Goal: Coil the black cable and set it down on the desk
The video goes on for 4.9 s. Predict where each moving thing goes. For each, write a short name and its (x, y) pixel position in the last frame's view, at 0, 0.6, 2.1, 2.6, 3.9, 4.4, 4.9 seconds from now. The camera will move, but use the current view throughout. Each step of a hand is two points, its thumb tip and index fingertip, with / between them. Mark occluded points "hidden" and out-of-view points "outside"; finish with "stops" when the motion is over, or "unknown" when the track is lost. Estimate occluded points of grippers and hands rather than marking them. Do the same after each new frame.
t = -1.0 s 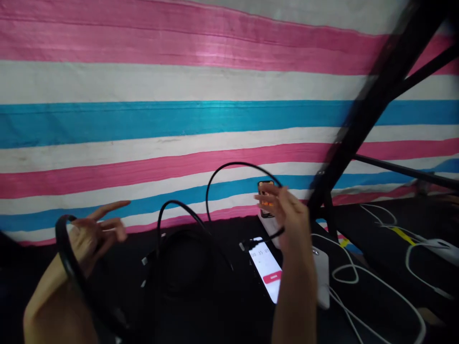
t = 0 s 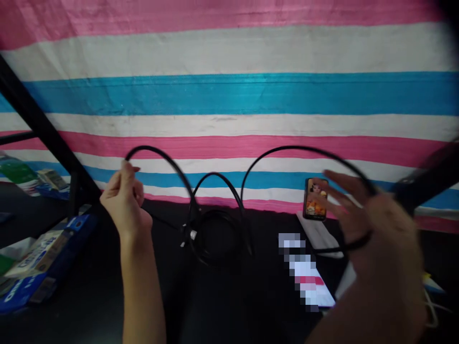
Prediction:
black cable: (219, 186) (244, 188) (240, 170) (211, 219) (217, 228) (215, 222) (213, 222)
left hand: (124, 163)/(142, 172) (227, 190)/(207, 159) (220, 175)/(205, 172) (205, 209)/(202, 208) (216, 216)/(207, 214) (208, 215)/(204, 215) (210, 203)/(208, 200)
right hand: (369, 190)/(343, 183) (255, 196)/(255, 179) (266, 182)/(274, 206) (221, 216)/(221, 221) (230, 221)/(227, 213) (227, 218)/(228, 218) (231, 227)/(232, 212)

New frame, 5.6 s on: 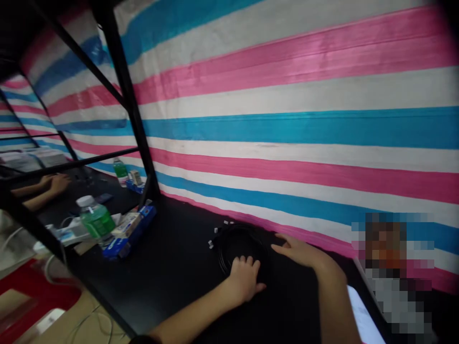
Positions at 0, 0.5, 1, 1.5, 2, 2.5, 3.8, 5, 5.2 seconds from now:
black cable: (237, 248) (178, 235) (166, 230) (164, 226) (163, 231) (153, 231) (224, 200) (243, 221) (256, 202)
pile of coiled black cables: (237, 252) (177, 236) (166, 233) (165, 228) (166, 235) (171, 236) stops
left hand: (265, 287)/(257, 264) (191, 254)/(187, 247) (179, 243)/(180, 245) (177, 235)/(177, 236) (154, 243)/(159, 243) (135, 244)/(139, 240) (211, 191)/(202, 208) (205, 204)/(202, 204) (210, 198)/(211, 201)
right hand: (273, 245)/(273, 236) (270, 271)/(270, 246) unknown

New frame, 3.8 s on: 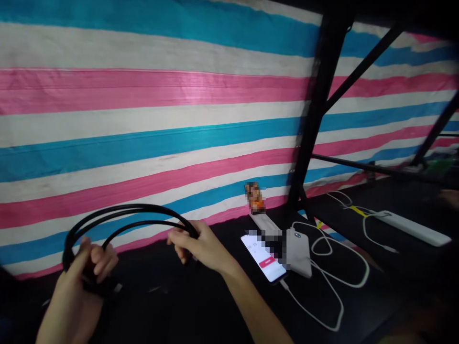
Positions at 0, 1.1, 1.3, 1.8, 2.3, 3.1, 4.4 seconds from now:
black cable: (129, 229) (163, 238) (169, 213) (169, 198) (156, 216) (173, 228) (181, 201)
left hand: (106, 228)/(101, 256) (110, 248)/(107, 251) (115, 237)/(119, 239) (58, 231)/(69, 237) (127, 216)/(126, 214) (155, 224)/(157, 221) (173, 212)/(175, 223)
right hand: (167, 233)/(170, 241) (205, 199)/(203, 214) (212, 195)/(204, 206) (272, 180)/(260, 186) (186, 207)/(183, 217) (184, 227)/(177, 222) (204, 209)/(215, 220)

